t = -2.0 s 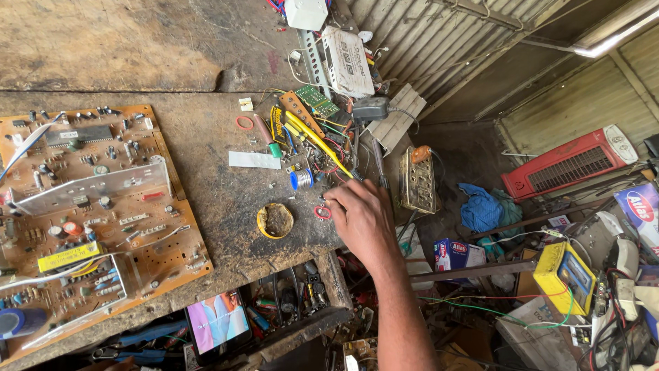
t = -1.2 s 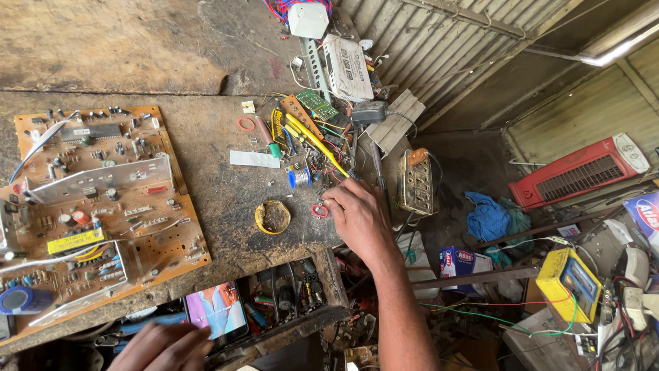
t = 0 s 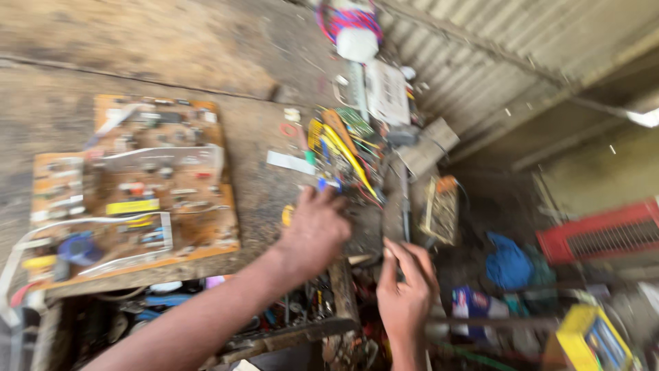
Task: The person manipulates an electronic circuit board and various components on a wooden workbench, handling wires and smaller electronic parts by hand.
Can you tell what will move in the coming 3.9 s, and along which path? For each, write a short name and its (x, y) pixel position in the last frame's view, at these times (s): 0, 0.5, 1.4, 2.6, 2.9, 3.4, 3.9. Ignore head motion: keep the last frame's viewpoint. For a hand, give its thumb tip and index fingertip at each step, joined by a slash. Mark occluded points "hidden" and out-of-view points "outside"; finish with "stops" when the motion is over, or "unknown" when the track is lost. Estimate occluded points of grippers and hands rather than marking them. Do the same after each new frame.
small silver metal nut: (386, 240) (382, 249) (184, 259) (186, 261) (189, 261) hidden hidden
small metal screw: hidden hidden (170, 256) (167, 268) (171, 270) (167, 274) (175, 275)
left hand: (331, 242)/(335, 236) (330, 232)/(341, 222) (153, 261)/(155, 260) (164, 279)/(153, 283) (166, 282)/(152, 288) (161, 284)/(148, 288) (168, 282)/(156, 287)
right hand: (391, 250)/(391, 239) (383, 256)/(386, 244) (194, 269)/(190, 254) (193, 269)/(192, 259) (191, 264)/(192, 274) (184, 266)/(185, 278) (186, 273)/(188, 281)

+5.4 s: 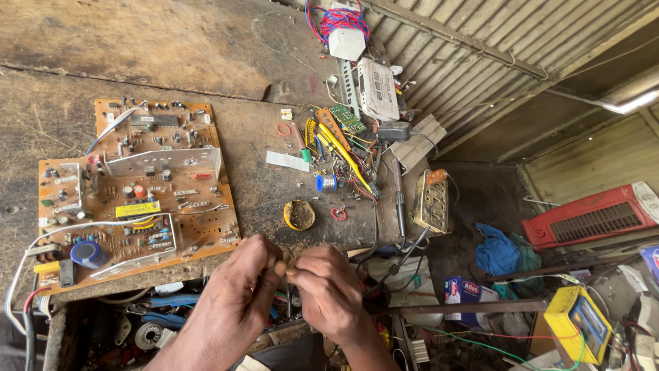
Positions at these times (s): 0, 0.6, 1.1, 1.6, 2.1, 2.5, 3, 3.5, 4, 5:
small silver metal nut: hidden (367, 239) (378, 248) (372, 250) (381, 250) (244, 227) (180, 231) (180, 232) (188, 232) (189, 235)
small metal screw: hidden hidden hidden hidden hidden (199, 210) (172, 226) (172, 230) (181, 234) (180, 239)
left hand: (281, 269)/(272, 269) (303, 210)/(309, 200) (337, 216)/(336, 212) (349, 213)/(351, 208) (344, 209)/(349, 200) (192, 214)/(186, 222) (158, 229)/(140, 241) (162, 234)/(136, 246) (166, 238)/(139, 240) (174, 248)/(137, 252)
right hand: (290, 269)/(296, 270) (369, 244)/(375, 239) (379, 252)/(385, 248) (374, 254)/(380, 252) (377, 256)/(382, 247) (253, 234)/(254, 218) (188, 241)/(187, 228) (191, 238)/(190, 228) (198, 238)/(197, 227) (194, 233)/(201, 242)

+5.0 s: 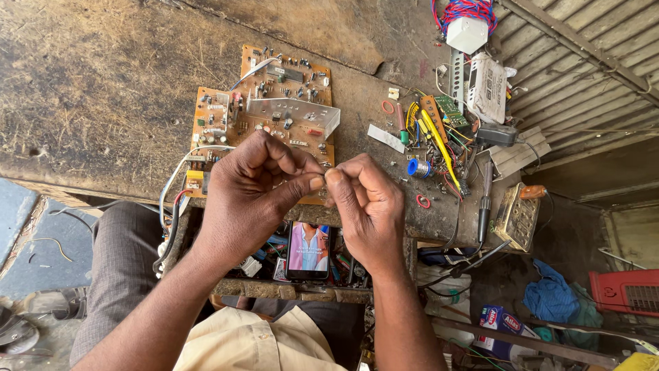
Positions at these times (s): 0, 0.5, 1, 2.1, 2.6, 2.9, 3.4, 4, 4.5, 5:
small silver metal nut: (325, 175) hidden hidden hidden hidden hidden (325, 190) hidden hidden hidden
small metal screw: (322, 175) (325, 174) (327, 177) (329, 181) (319, 181) (319, 186) (320, 190) (310, 192) hidden hidden
left hand: (313, 182)/(289, 175) (315, 181)/(290, 179) (317, 184)/(291, 182) (316, 185)/(292, 187) (310, 188)/(293, 183) (312, 193)/(295, 185) (316, 201)/(307, 186) (299, 198)/(303, 181) (307, 202)/(313, 186) (310, 208)/(314, 193)
right hand: (332, 174)/(331, 184) (333, 172)/(333, 183) (338, 172)/(330, 189) (338, 172)/(327, 193) (329, 183)/(323, 185) (329, 183)/(321, 195) (338, 189)/(325, 197) (320, 195)/(320, 191) (322, 188)/(322, 200) (323, 202)/(330, 203)

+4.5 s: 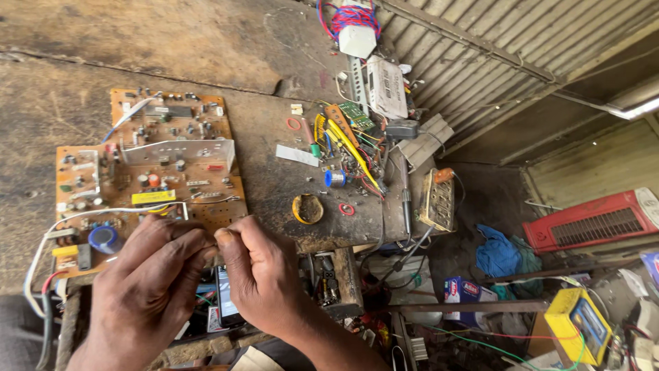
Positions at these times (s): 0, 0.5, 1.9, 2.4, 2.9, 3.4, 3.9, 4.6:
left hand: (207, 253)/(205, 235) (213, 257)/(213, 240) (234, 250)/(229, 251) (241, 257)/(238, 260) (241, 249)/(234, 264) (247, 248)/(233, 272) (224, 243)/(228, 246) (254, 246)/(258, 229)
right hand: (221, 233)/(227, 244) (222, 249)/(230, 248) (245, 259)/(257, 249) (246, 261)/(257, 252) (248, 262)/(259, 254) (255, 264)/(266, 255) (336, 202)/(336, 194) (313, 180)/(311, 172)

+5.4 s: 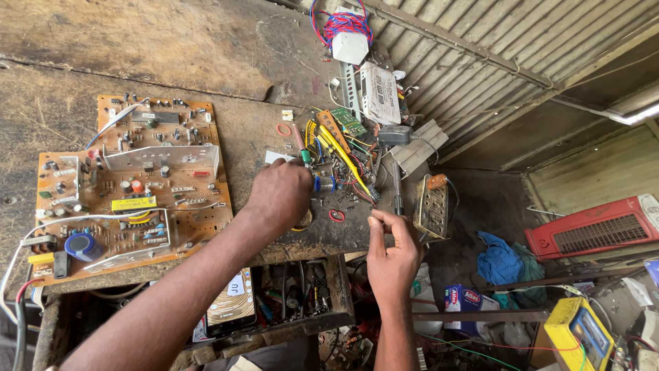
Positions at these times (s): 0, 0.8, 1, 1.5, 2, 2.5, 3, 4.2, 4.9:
small silver metal nut: (373, 211) (309, 223) (257, 230) (217, 232) (215, 234) (215, 238) hidden (216, 242) hidden
small dark screw: hidden (279, 212) (247, 225) (207, 229) (206, 234) (204, 241) (208, 245) (200, 246) (210, 248)
left hand: (297, 193)/(298, 195) (271, 209)/(272, 214) (236, 225)/(229, 230) (201, 232)/(183, 243) (196, 238)/(179, 245) (194, 250)/(178, 259) (201, 256)/(179, 268) (191, 255)/(175, 265) (200, 262)/(192, 257)
right hand: (373, 220)/(376, 213) (312, 231)/(313, 219) (264, 239)/(264, 229) (223, 242)/(220, 230) (223, 244)/(220, 231) (220, 246)/(219, 235) (226, 238)/(221, 251) (219, 247)/(217, 238) (219, 240)/(213, 262)

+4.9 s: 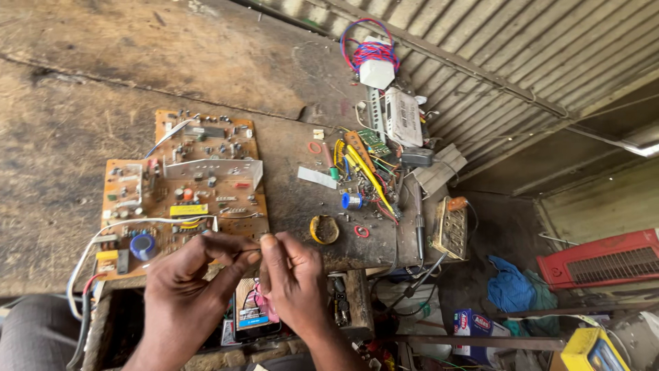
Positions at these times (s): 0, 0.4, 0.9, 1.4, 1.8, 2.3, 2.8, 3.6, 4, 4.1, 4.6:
small dark screw: (257, 249) (259, 249) (259, 250) (254, 244) (266, 242) (296, 236) (312, 232) hidden hidden hidden hidden
left hand: (248, 261)/(242, 257) (248, 260)/(241, 259) (248, 261)/(246, 255) (239, 254)/(230, 259) (253, 253)/(247, 253) (287, 245)/(281, 246) (304, 239)/(294, 242) (306, 213)/(310, 209) (321, 212)/(320, 212) (336, 224)/(343, 211) (335, 249)/(349, 236)
right hand: (266, 243)/(257, 263) (267, 244)/(263, 255) (267, 253)/(268, 256) (318, 229)/(323, 222) (373, 215)/(371, 207) (358, 220)/(360, 215) (365, 222)/(369, 218) (361, 221)/(363, 214) (362, 220)/(364, 216) (361, 221)/(362, 221) (347, 244)/(339, 241)

